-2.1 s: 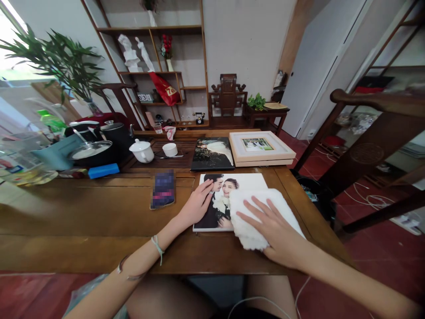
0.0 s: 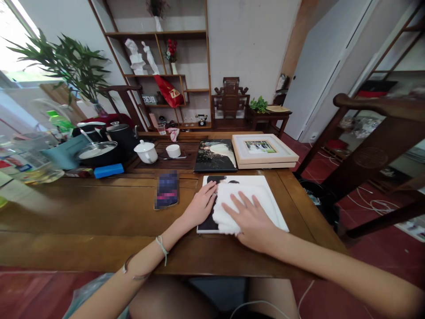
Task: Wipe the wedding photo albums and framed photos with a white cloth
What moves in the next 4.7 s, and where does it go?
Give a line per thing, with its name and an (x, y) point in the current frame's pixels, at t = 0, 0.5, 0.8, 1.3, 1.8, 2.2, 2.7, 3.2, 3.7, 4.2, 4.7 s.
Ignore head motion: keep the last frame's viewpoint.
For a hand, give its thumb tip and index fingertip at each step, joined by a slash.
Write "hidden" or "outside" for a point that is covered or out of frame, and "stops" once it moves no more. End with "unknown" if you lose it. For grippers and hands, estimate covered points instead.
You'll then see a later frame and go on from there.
white cloth: (243, 206) (234, 237) (239, 214) (228, 178) (234, 176) (243, 185) (240, 211) (241, 189) (239, 218) (242, 180) (244, 222)
right hand: (237, 232)/(222, 205) (219, 263)/(208, 228) (232, 238)/(221, 213) (215, 183)/(218, 183) (225, 181)/(226, 183) (235, 200)/(226, 184) (234, 236)/(219, 211) (231, 207)/(223, 186) (227, 244)/(214, 213) (234, 195)/(224, 180) (235, 250)/(218, 219)

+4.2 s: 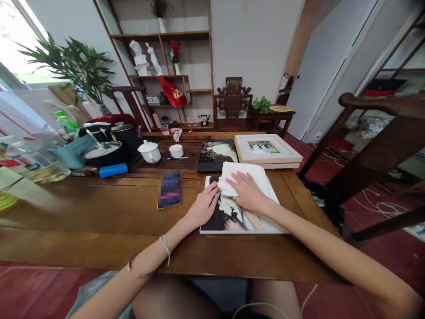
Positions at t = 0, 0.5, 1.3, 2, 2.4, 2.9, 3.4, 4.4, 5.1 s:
white cloth: (244, 181) (247, 223) (254, 216) (252, 178) (259, 216) (255, 200) (253, 181) (255, 182) (265, 224)
right hand: (237, 196)/(226, 180) (237, 251)/(220, 219) (245, 240)/(227, 212) (246, 191)/(233, 177) (254, 239)/(232, 212) (253, 222)/(233, 200) (248, 198)/(235, 182) (248, 198)/(237, 182) (262, 250)/(236, 221)

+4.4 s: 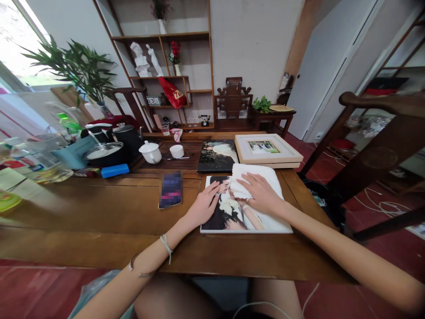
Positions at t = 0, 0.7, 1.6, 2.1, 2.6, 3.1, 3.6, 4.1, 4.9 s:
white cloth: (256, 182) (265, 223) (263, 202) (264, 201) (265, 187) (273, 235) (265, 180) (285, 220) (270, 178)
right hand: (249, 198)/(237, 181) (262, 249)/(236, 220) (261, 223)/(240, 201) (261, 222)/(241, 200) (263, 205)/(246, 188) (270, 261)/(242, 228) (259, 195)/(246, 180) (285, 244)/(255, 215) (265, 192)/(252, 177)

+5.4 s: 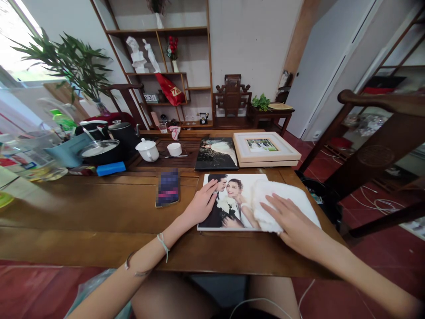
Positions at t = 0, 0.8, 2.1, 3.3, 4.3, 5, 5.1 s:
white cloth: (284, 207) (267, 178) (230, 219) hidden hidden (266, 194) (266, 194)
left hand: (217, 193)/(221, 185) (216, 194)/(221, 184) (202, 181)/(200, 173) (219, 193)/(223, 191) (207, 174)/(205, 181) unknown
right hand: (285, 228)/(260, 206) (259, 193)/(247, 178) (226, 243)/(205, 220) unknown

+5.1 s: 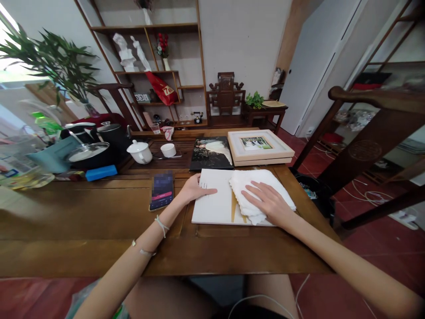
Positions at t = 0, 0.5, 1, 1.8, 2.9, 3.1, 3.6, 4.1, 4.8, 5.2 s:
white cloth: (260, 193) (260, 193) (264, 168) (256, 177) (263, 184) (261, 177) (278, 243) (255, 178) (255, 212) (246, 177)
left hand: (216, 190)/(209, 179) (216, 196)/(207, 191) (215, 195)/(215, 183) stops
right hand: (261, 199)/(241, 194) (261, 202)/(242, 192) (259, 181)/(248, 168) (251, 190)/(238, 174) (260, 199)/(246, 180) (256, 189)/(245, 175) (271, 267)/(247, 233) (246, 190)/(238, 178) (246, 235)/(230, 209) (236, 189)/(230, 178)

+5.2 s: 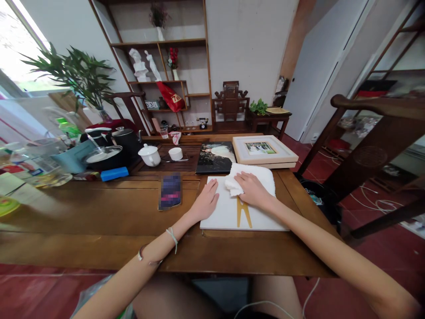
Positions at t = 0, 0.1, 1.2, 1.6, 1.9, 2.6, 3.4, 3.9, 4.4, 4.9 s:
white cloth: (251, 180) (251, 180) (239, 187) (241, 226) (239, 198) (239, 189) (239, 176) (280, 219) (269, 181) (283, 216)
right hand: (241, 191)/(235, 180) (240, 193)/(234, 183) (231, 203)/(225, 188) (223, 239)/(216, 218) (232, 214)/(222, 197) (235, 204)/(224, 198) (233, 184)/(227, 180) (280, 236)/(253, 216) (265, 196)/(250, 178) (285, 236)/(257, 211)

